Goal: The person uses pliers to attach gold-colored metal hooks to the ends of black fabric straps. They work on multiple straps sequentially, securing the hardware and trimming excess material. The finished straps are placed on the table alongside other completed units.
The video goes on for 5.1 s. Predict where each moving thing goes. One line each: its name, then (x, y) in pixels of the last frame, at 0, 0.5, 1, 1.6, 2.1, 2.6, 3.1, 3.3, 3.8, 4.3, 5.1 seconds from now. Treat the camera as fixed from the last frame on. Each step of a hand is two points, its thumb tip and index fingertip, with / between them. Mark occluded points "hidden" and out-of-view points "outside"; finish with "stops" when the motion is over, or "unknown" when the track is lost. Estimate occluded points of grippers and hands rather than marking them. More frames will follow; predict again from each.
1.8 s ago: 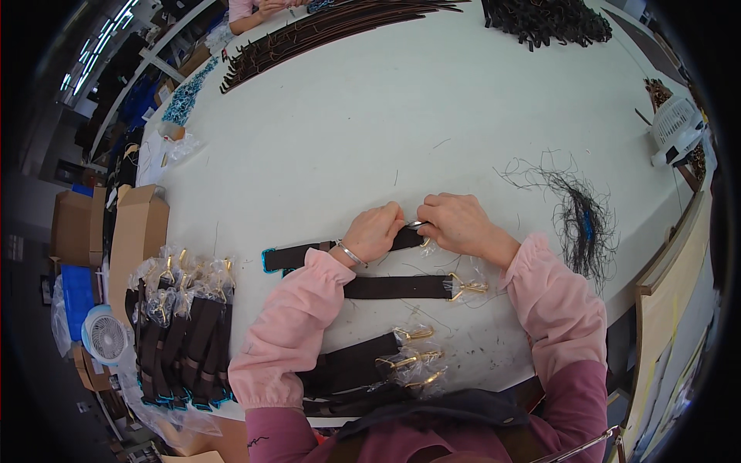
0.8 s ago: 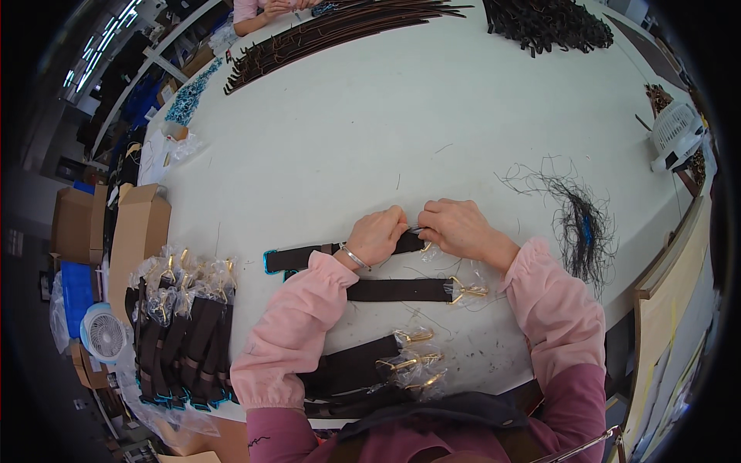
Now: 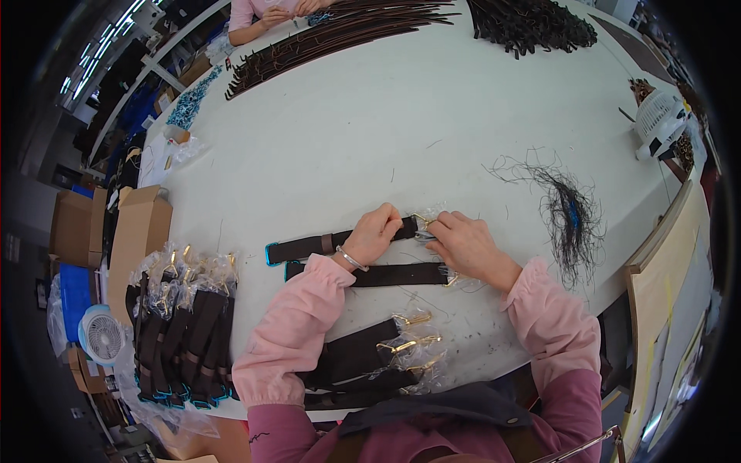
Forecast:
small metal thread snips: (428, 236) (423, 236) (422, 235) (420, 235) (458, 228) (478, 251) (474, 254) (469, 252) (443, 254) stops
left hand: (397, 222)/(393, 224) (399, 221)/(397, 223) (396, 215)/(395, 221) (399, 210)/(398, 217) (419, 185)/(414, 183) (411, 273)/(405, 255) (430, 262)/(429, 249) (425, 254)/(423, 249) stops
right hand: (432, 247)/(437, 235) (428, 244)/(432, 235) (427, 245)/(432, 235) (423, 244)/(429, 237) (460, 239)/(467, 230) (469, 263)/(478, 254) (475, 258)/(479, 248) (471, 258)/(478, 247) (448, 262)/(455, 253) stops

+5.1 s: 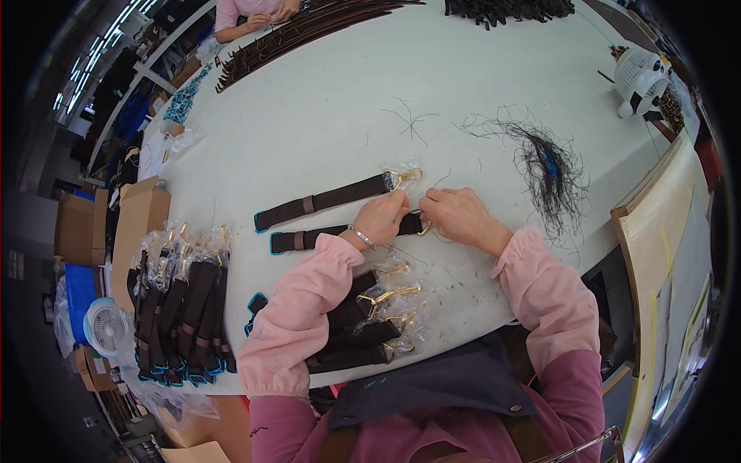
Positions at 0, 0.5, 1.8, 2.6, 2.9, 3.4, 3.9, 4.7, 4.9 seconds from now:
small metal thread snips: (418, 212) (417, 213) (427, 236) (416, 231) (415, 230) (459, 202) (438, 224) (420, 227) (418, 227)
left hand: (404, 209)/(400, 204) (401, 214)/(399, 207) (400, 202)/(397, 201) (401, 202)/(399, 204) (401, 201)/(398, 203) (401, 178)/(395, 174) (411, 232)/(412, 221) (407, 226)/(408, 221) (406, 226)/(408, 221)
right hand: (427, 219)/(432, 212) (424, 220)/(431, 212) (429, 245)/(439, 234) (424, 238)/(429, 232) (430, 238)/(430, 232) (458, 209)/(467, 202) (443, 234)/(450, 221) (435, 234)/(433, 226) (434, 232)/(430, 224)

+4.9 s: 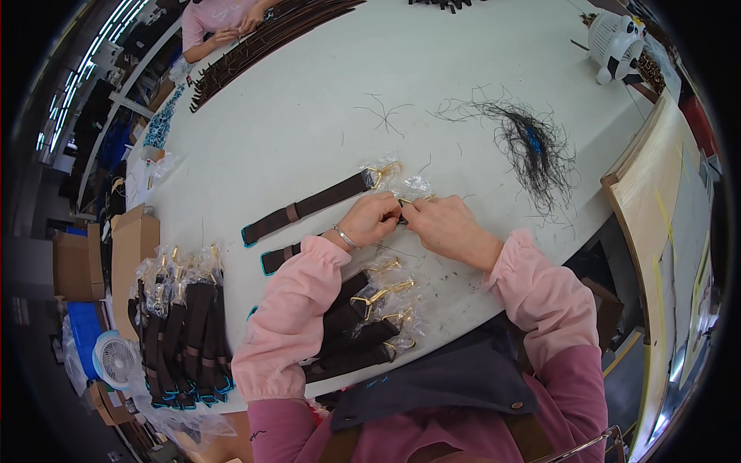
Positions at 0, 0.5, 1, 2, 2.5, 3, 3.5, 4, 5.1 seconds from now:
small metal thread snips: (404, 221) (413, 214) (422, 208) (392, 178) (396, 193) (389, 205) (380, 217) (373, 194) (408, 132)
black strap with gold hook: (309, 205) (309, 205) (309, 205) (309, 205) (309, 205) (309, 205) (309, 205) (313, 205) (280, 186)
black strap with gold hook: (336, 237) (336, 237) (335, 236) (335, 239) (330, 235) (317, 254) (321, 259) (304, 225) (275, 201)
left hand: (392, 221)/(394, 216) (394, 219)/(393, 215) (389, 223)/(385, 206) (349, 203)/(348, 201) (341, 215)/(335, 209) (282, 197)/(300, 185) (300, 194)/(323, 190) (330, 215)/(312, 189) (296, 166)/(308, 174)
right hand: (421, 224)/(416, 216) (419, 217)/(413, 213) (425, 219)/(432, 209) (375, 184)/(366, 185) (373, 201)/(366, 198) (372, 200)/(369, 184) (352, 239)/(349, 210) (383, 199)/(387, 190) (379, 144)/(376, 135)

